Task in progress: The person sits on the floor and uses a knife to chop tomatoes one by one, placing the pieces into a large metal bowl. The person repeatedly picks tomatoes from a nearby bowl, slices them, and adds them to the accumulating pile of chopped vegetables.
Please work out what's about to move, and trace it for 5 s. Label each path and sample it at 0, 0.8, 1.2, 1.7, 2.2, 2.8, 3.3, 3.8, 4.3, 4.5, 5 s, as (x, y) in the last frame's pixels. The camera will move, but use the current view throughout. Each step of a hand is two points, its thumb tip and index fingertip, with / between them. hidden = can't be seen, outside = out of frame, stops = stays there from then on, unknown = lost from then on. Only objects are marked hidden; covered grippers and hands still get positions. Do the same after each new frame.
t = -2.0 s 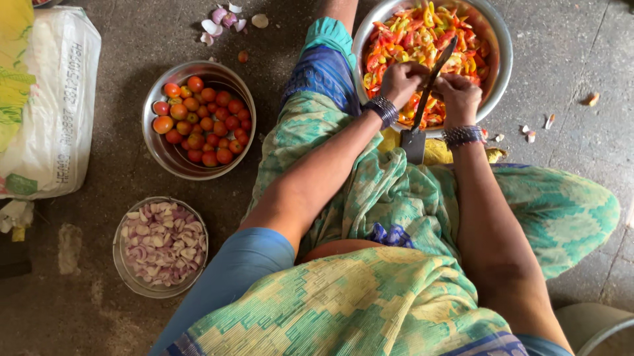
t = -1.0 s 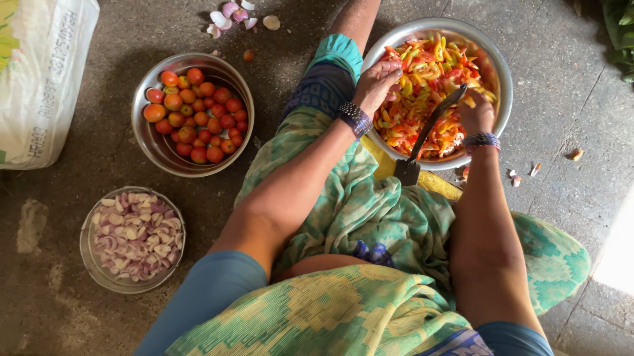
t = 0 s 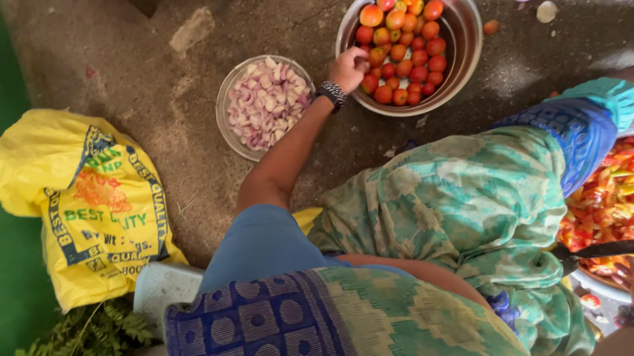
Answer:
orange-red tomato: hidden hidden (387, 69) (361, 36) (359, 70) (462, 38) (610, 237) (593, 227) (615, 219) (618, 220) outside
left hand: (368, 64)/(368, 55) (402, 68)/(405, 52) (390, 75)/(386, 63) (376, 22)/(374, 7) (370, 73)/(364, 70) (466, 21)/(477, 17) outside (625, 226)/(610, 228) (610, 219)/(604, 203) (607, 221)/(612, 205) outside
right hand: (629, 250)/outside outside (627, 252)/outside (616, 251)/(622, 245) (617, 254)/(627, 245) (631, 258)/outside outside (609, 242)/(626, 222) (619, 234)/(631, 221) (617, 233)/(624, 219) outside

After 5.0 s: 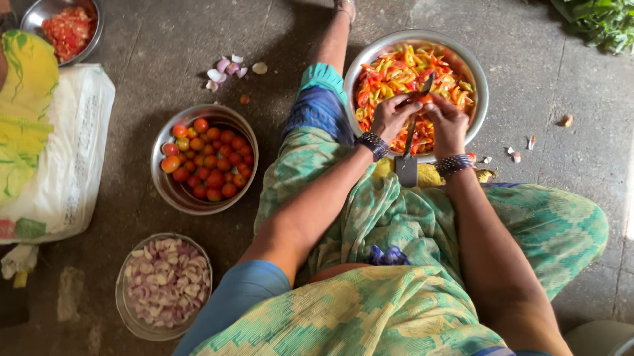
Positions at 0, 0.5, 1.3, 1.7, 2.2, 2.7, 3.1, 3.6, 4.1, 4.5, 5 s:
orange-red tomato: (424, 99) (396, 110) (422, 96) (413, 104) (421, 95) (416, 95) (415, 101) (421, 102) (427, 116) (427, 123) (439, 123)
left hand: (420, 105)/(420, 98) (398, 94)/(405, 90) (417, 98)/(416, 93) (407, 99)/(401, 101) (412, 97)/(414, 95) (410, 99)/(406, 96) (409, 100)/(410, 99) (418, 106)/(417, 109) (430, 113)/(425, 112) (434, 116)/(429, 114) (441, 119)/(438, 115)
right hand: (431, 106)/(433, 94) (450, 103)/(447, 94) (431, 101)/(432, 95) (424, 103)/(425, 96) (425, 101)/(428, 96) (421, 104)/(423, 94) (423, 103)/(424, 100) (426, 108)/(426, 102) (432, 117)/(433, 114) (432, 124)/(433, 117) (444, 123)/(446, 119)

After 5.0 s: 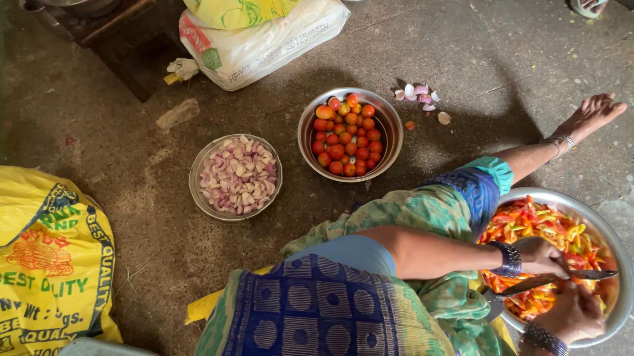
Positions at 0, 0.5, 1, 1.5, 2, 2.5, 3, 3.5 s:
orange-red tomato: (567, 281) (561, 297) (554, 266) (562, 259) (563, 257) (568, 257) (552, 260) (558, 254)
left hand: (572, 279)/(568, 273) (555, 290)/(567, 278) (557, 267)/(557, 257) (556, 257)/(550, 248) (559, 259)/(555, 249) (562, 257)/(561, 253) (544, 251)/(546, 252) (550, 251)/(547, 249)
right hand: (576, 285)/(580, 284) (602, 293)/(585, 278) (563, 273)/(560, 270) (565, 269)/(568, 267) (565, 268)/(570, 265) (569, 266)/(576, 262) (559, 266)/(563, 261) (557, 263)/(564, 261)

